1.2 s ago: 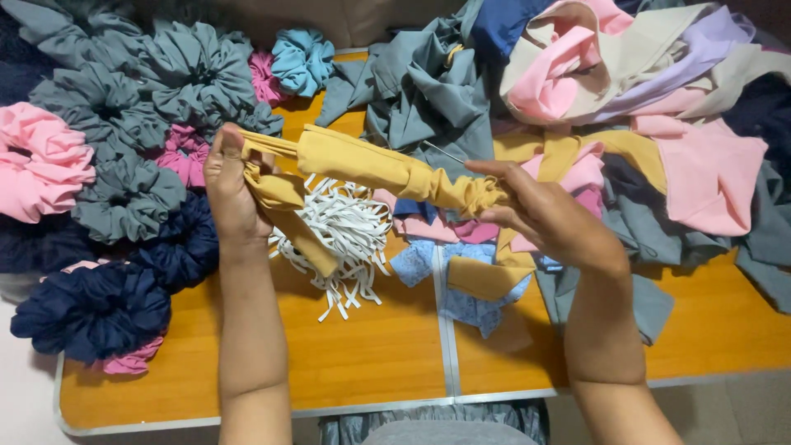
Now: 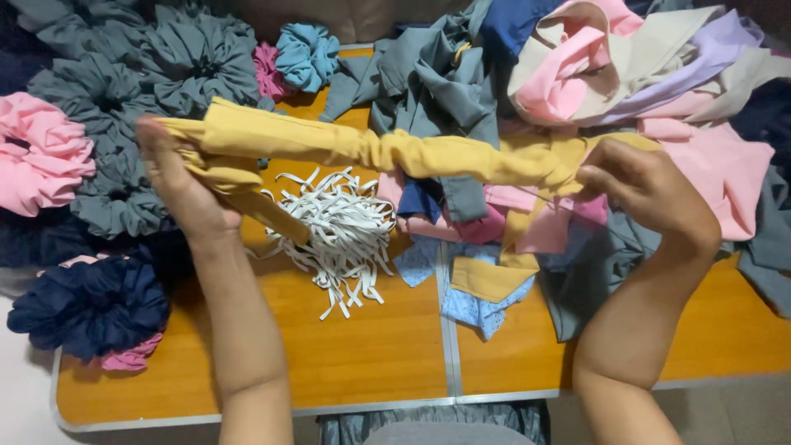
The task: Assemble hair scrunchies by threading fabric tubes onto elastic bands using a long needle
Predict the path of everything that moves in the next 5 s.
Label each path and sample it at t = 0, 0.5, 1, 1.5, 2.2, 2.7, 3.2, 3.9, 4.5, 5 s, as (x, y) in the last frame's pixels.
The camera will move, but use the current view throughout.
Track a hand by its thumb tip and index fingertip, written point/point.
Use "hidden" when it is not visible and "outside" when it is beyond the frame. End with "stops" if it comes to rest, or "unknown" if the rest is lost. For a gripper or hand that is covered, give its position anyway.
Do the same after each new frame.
yellow fabric tube: (358, 148) (380, 222) (323, 183) (392, 163) (402, 188) (409, 183) (395, 168) (401, 182) (416, 176) (410, 185)
left hand: (164, 134)/(174, 125) (329, 192)/(335, 206) (56, 156)/(99, 173) (346, 149)/(287, 104) (350, 182)/(363, 181) (337, 174)/(330, 178) (428, 225)/(435, 169) (405, 204)/(418, 185) (391, 196)/(399, 181) (402, 199)/(412, 180)
right hand: (578, 174)/(581, 184) (427, 242)/(411, 209) (540, 219)/(542, 212) (482, 204)/(491, 197) (485, 211)/(479, 194) (530, 212)/(539, 200) (444, 226)/(456, 148) (475, 178)/(481, 174) (502, 151)/(530, 130) (478, 169)/(486, 170)

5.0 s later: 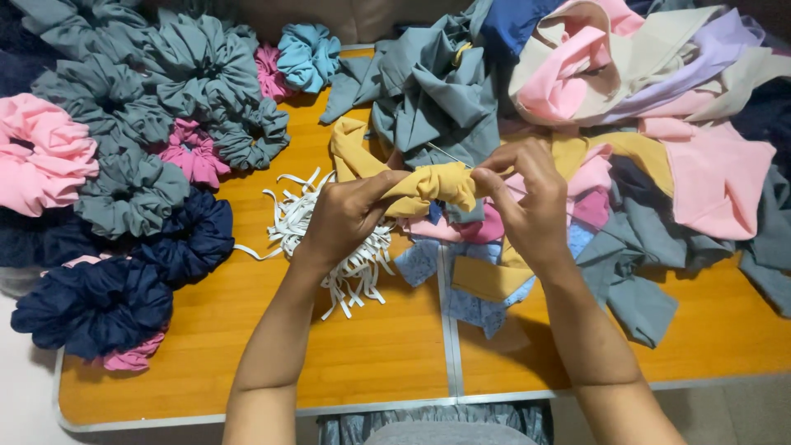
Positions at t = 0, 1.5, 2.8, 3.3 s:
yellow fabric tube: (408, 183) (388, 171) (383, 185) (381, 184)
left hand: (400, 197)/(409, 179) (306, 153)/(303, 118) (351, 170)/(353, 171) (377, 189)/(357, 109)
right hand: (476, 168)/(483, 169) (516, 210)/(516, 195) (448, 214)/(450, 208) (472, 183)/(463, 175)

